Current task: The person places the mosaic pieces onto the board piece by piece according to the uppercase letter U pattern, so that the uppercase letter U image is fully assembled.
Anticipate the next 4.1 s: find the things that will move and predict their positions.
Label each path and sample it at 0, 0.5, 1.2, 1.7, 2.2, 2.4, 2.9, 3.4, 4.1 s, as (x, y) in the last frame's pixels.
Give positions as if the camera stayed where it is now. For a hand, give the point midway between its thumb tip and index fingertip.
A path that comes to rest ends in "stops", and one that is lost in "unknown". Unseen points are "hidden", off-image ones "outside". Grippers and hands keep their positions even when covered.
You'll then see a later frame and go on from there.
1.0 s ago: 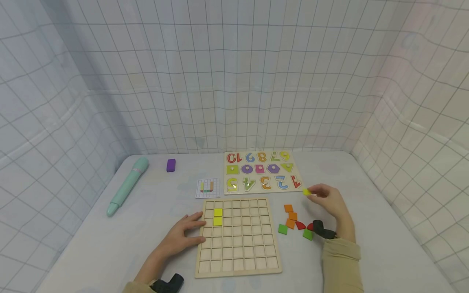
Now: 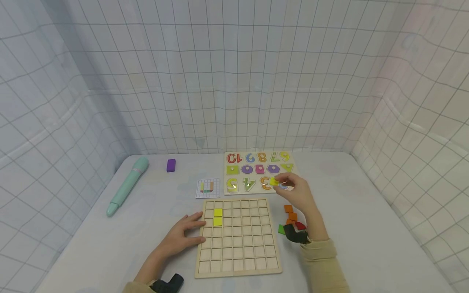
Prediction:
yellow square mosaic tile: (273, 181) (249, 187) (220, 210) (215, 224) (216, 230) (216, 231) (216, 231) (217, 232) hidden
right hand: (267, 183) (242, 189) (213, 212) (207, 225) (209, 230) stops

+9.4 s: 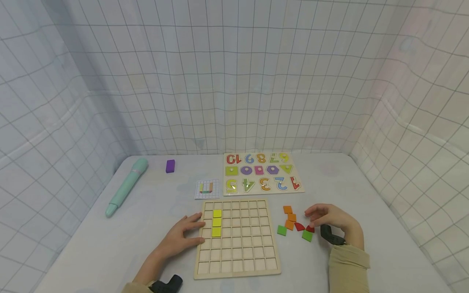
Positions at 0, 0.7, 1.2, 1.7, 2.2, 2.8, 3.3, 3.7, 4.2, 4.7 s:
red quarter-circle mosaic tile: (311, 229) (310, 228) (310, 228) (310, 228) (308, 223) (308, 221) (304, 215) (291, 203) (274, 193) (247, 197)
right hand: (299, 218) (301, 221) (301, 222) (300, 223) (300, 221) (299, 221) (296, 218) (283, 206) (265, 195) (240, 198)

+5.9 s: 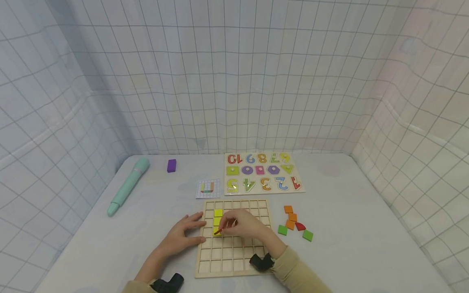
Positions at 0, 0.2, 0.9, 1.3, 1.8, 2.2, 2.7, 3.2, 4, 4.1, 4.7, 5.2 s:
red quarter-circle mosaic tile: (218, 231) (218, 234) (216, 244) stops
right hand: (213, 231) (213, 234) (212, 242) (212, 239) (213, 241) (210, 243) (210, 244) (211, 243) (212, 241) (212, 241) (214, 240) (231, 224)

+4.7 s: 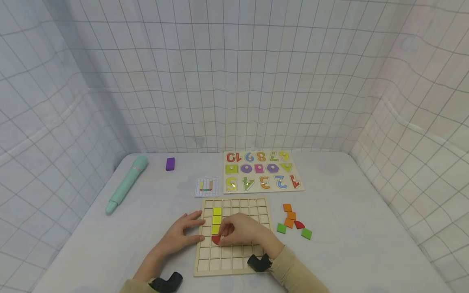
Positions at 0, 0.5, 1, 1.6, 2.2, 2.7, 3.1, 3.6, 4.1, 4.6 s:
right hand: (213, 239) (230, 223) (252, 214) (267, 215) (271, 218) (272, 222) (272, 224) stops

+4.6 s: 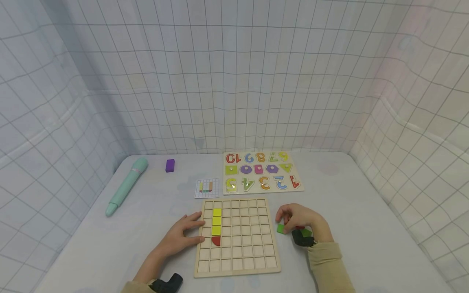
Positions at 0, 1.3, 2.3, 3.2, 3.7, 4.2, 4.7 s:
green square mosaic tile: (281, 229) (279, 227) (275, 216) (235, 222) (228, 234) (225, 240) (226, 240)
right hand: (273, 227) (272, 226) (269, 216) (229, 224) (220, 235) (218, 240) (218, 241)

